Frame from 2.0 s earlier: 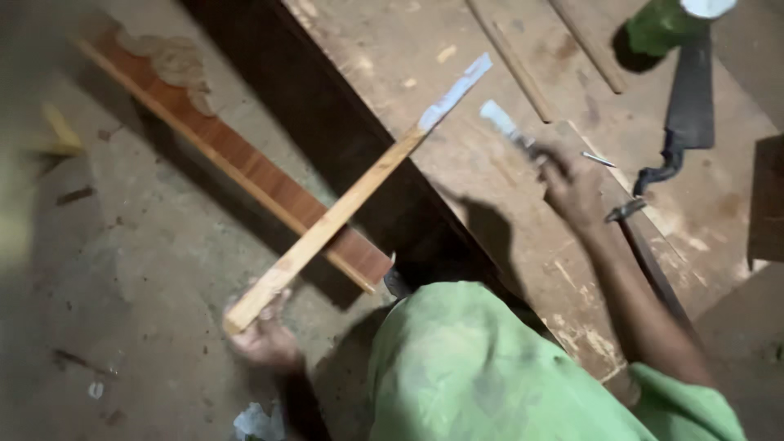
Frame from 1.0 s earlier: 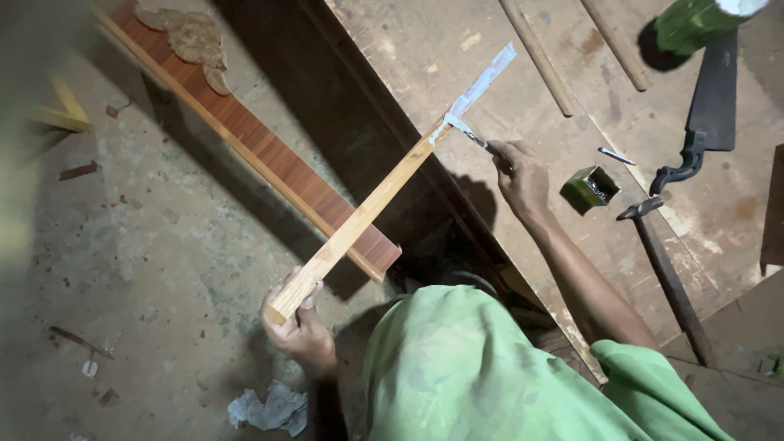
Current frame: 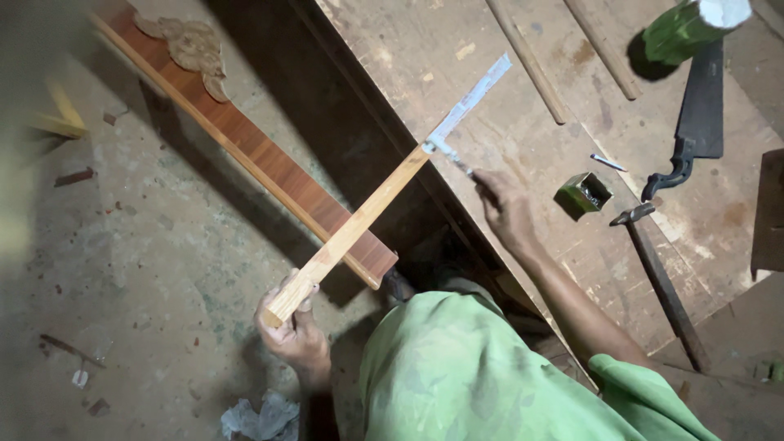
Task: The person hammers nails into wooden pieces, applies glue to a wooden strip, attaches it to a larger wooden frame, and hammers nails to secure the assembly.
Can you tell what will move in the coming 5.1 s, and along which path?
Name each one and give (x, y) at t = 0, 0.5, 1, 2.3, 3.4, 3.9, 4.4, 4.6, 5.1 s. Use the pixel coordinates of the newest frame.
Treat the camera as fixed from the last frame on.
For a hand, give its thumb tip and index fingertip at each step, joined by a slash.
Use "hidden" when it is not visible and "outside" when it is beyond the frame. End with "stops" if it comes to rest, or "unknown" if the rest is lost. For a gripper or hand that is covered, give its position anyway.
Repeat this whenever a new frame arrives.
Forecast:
thin wooden trim strip: (394, 183) (397, 182) (401, 181) (401, 182) (369, 136) (368, 132) (366, 128) (373, 131) (408, 130)
small glue spreader stick: (461, 164) (463, 151) (455, 167) (415, 183) (728, 47) (692, 26) (698, 36) (715, 32) (443, 197)
left hand: (303, 295)/(274, 289) (305, 295)/(275, 289) (311, 295)/(280, 287) (314, 292)/(286, 284) (292, 234)/(271, 220) unknown
right hand: (485, 189)/(477, 171) (485, 179)/(477, 162) (476, 190)/(471, 173) (461, 213)/(444, 191) (729, 74)/(730, 54) (707, 23)/(705, 32) (717, 35)/(707, 32) (730, 56)/(722, 47) (479, 212)/(471, 193)

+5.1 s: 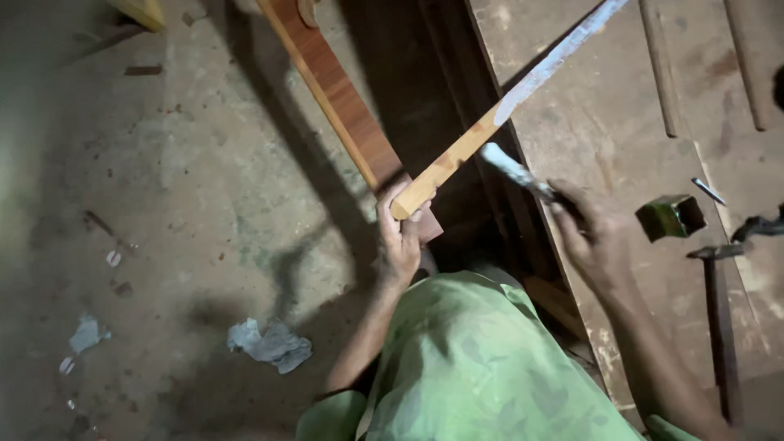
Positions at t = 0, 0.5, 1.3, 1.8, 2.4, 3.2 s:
small glue spreader stick: (527, 179) (506, 171) (536, 131) (539, 128) (495, 190) (503, 190)
left hand: (414, 211)/(404, 188) (426, 216)/(415, 191) (418, 216)/(407, 196) (421, 218)/(410, 197) (425, 217)/(416, 195) (443, 212)/(429, 191)
right hand: (560, 204)/(559, 182) (537, 201)/(532, 179) (561, 160)/(557, 144) (562, 159)/(560, 140) (525, 224)/(518, 197) (533, 233)/(525, 203)

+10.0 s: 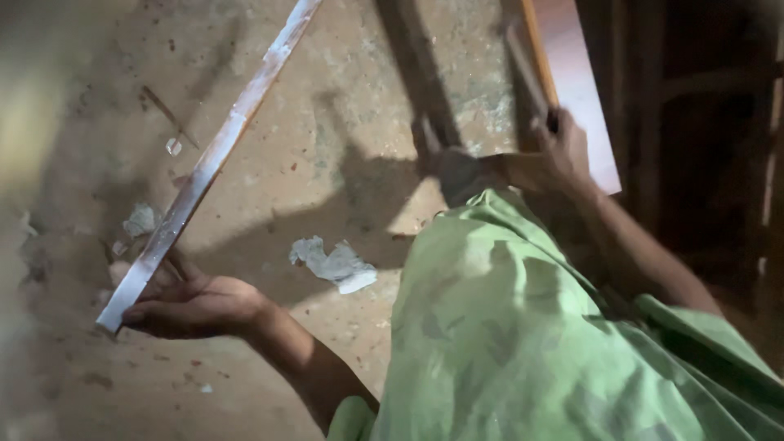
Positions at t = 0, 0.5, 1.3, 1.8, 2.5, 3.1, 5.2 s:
thin wooden trim strip: (230, 132) outside outside outside outside outside outside
wooden-handled hammer: (539, 98) outside outside stops
left hand: (133, 318)/(117, 285) outside outside outside outside outside outside
right hand: (534, 119)/(549, 112) outside outside outside outside outside unknown

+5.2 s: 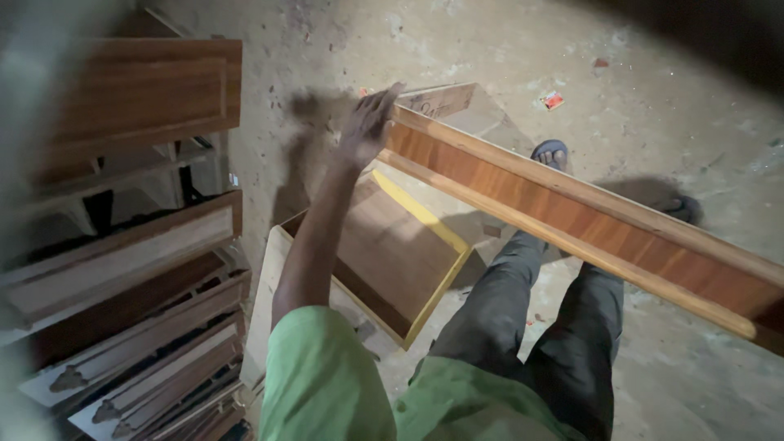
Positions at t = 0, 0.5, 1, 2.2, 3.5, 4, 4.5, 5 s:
thin wooden trim strip: (576, 190) (585, 197) (597, 202) (554, 187) (570, 165) (581, 147) (559, 153) (537, 157)
left hand: (390, 123)/(399, 87) (382, 122)/(399, 92) (386, 118)/(398, 97) (698, 270)/(724, 245) (753, 254)/(777, 229) (760, 239)/outside (746, 247)/(768, 232) (735, 245)/(756, 223)

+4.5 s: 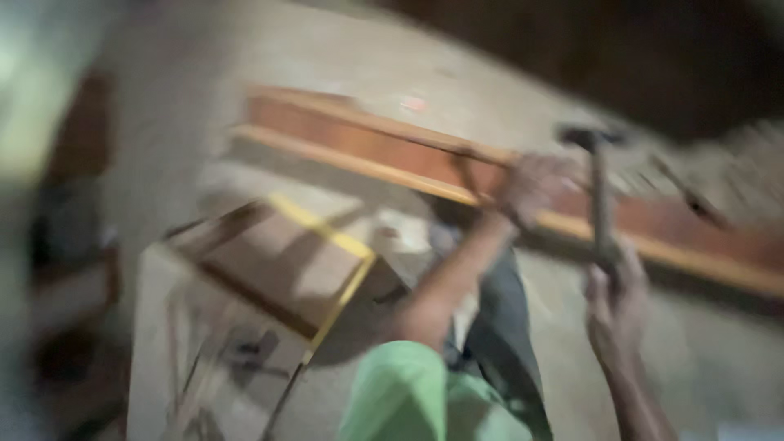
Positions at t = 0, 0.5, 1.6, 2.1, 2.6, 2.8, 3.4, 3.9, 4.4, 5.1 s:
thin wooden trim strip: (423, 136) (402, 131) (399, 128) (399, 130) (399, 128) (401, 128) (400, 126) (398, 128) (401, 128) (418, 136)
wooden-handled hammer: (601, 208) (629, 256) (593, 245) (596, 244) (593, 241) (622, 262) (656, 329) (597, 243) (605, 244) (625, 258)
left hand: (563, 187)/(573, 172) (552, 182)/(559, 160) (538, 185)/(561, 160) (550, 181)/(561, 159) (546, 180)/(563, 160) (550, 178)/(564, 158) (552, 173)/(564, 154) (553, 175)/(566, 156) (557, 180)/(569, 158) (557, 191)/(572, 159)
right hand: (602, 274)/(612, 245) (603, 301)/(626, 280) (577, 296)/(594, 273) (583, 296)/(598, 267) (582, 294)/(599, 266) (600, 310)/(618, 286) (597, 298)/(614, 280) (586, 292)/(604, 266) (594, 298)/(611, 272) (601, 305)/(636, 289)

